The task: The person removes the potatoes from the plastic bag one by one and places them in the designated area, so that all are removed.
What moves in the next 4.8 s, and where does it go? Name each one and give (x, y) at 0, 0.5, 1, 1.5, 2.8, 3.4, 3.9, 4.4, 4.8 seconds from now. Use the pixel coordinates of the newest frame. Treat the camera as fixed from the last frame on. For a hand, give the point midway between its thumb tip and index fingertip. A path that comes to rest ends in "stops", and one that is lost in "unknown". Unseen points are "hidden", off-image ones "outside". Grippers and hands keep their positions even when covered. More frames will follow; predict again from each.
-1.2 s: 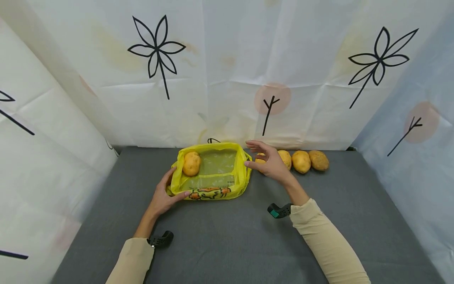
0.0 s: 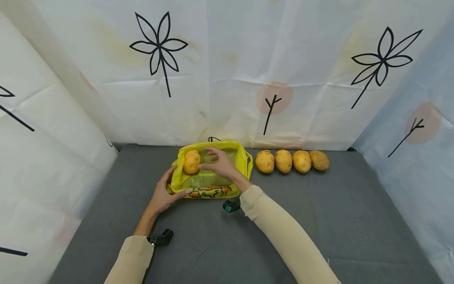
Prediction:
yellow potato: (192, 162) (192, 162) (192, 162) (192, 163) (207, 160) (229, 159) (252, 157) (276, 158) (296, 159)
right hand: (200, 158) (189, 157) (186, 159) (187, 161) (204, 159) (228, 159) (253, 157) (277, 158) (298, 158)

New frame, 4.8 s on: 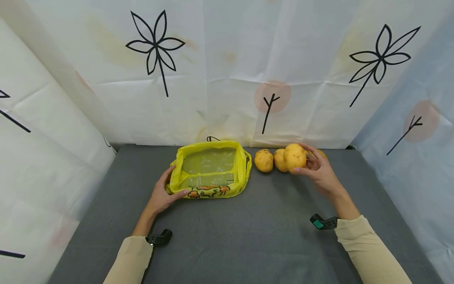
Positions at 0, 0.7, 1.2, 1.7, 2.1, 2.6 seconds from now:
yellow potato: (295, 158) (334, 156) (344, 159) (339, 159) stops
right hand: (296, 157) (339, 153) (347, 154) (341, 154) stops

